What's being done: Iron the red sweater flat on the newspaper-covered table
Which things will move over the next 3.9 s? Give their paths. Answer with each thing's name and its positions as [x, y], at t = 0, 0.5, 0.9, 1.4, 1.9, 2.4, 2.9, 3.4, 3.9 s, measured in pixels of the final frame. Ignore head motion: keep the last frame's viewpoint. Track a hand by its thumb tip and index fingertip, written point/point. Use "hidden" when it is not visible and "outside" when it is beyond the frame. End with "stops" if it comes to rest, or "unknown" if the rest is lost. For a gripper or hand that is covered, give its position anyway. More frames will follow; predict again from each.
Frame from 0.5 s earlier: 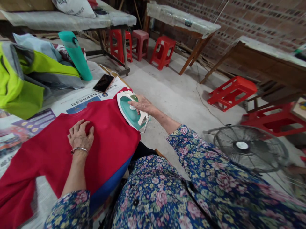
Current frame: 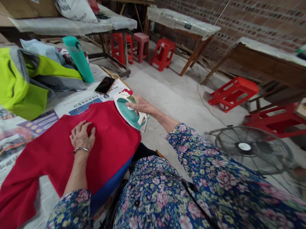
white and teal clothes iron: [131, 111] [139, 115] [135, 112] [134, 110] [131, 111] [136, 116] [133, 116] [139, 121] [133, 121]
left hand: [93, 127]/[91, 123] [93, 128]/[91, 123] [93, 128]/[91, 123] [94, 127]/[90, 122] [94, 128]/[92, 123] [93, 129]/[91, 123] [95, 133]/[93, 126] [107, 154]/[104, 143] [108, 154]/[104, 143]
right hand: [124, 104]/[127, 103] [133, 108]/[138, 108] [129, 104]/[134, 104] [128, 103]/[132, 103] [126, 105]/[128, 104] [131, 110]/[135, 109] [126, 111]/[131, 110] [133, 115]/[138, 114] [127, 117]/[133, 114]

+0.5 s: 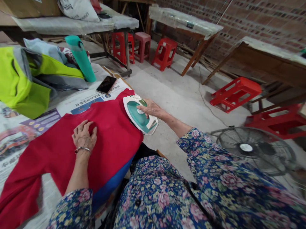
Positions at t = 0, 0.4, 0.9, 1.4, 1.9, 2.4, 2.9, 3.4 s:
white and teal clothes iron: [140, 114] [136, 111] [135, 109] [133, 111] [138, 115] [135, 116] [140, 121] [134, 121]
left hand: [94, 128]/[92, 122] [94, 127]/[93, 122] [95, 126]/[92, 121] [95, 127]/[94, 122] [94, 128]/[92, 123] [96, 132]/[95, 125] [108, 154]/[105, 142] [109, 153]/[105, 142]
right hand: [134, 108]/[139, 107] [130, 103]/[135, 104] [129, 103]/[133, 102] [127, 105]/[130, 104] [132, 109]/[136, 108] [128, 111]/[133, 110] [134, 115]/[139, 114] [128, 116]/[134, 114]

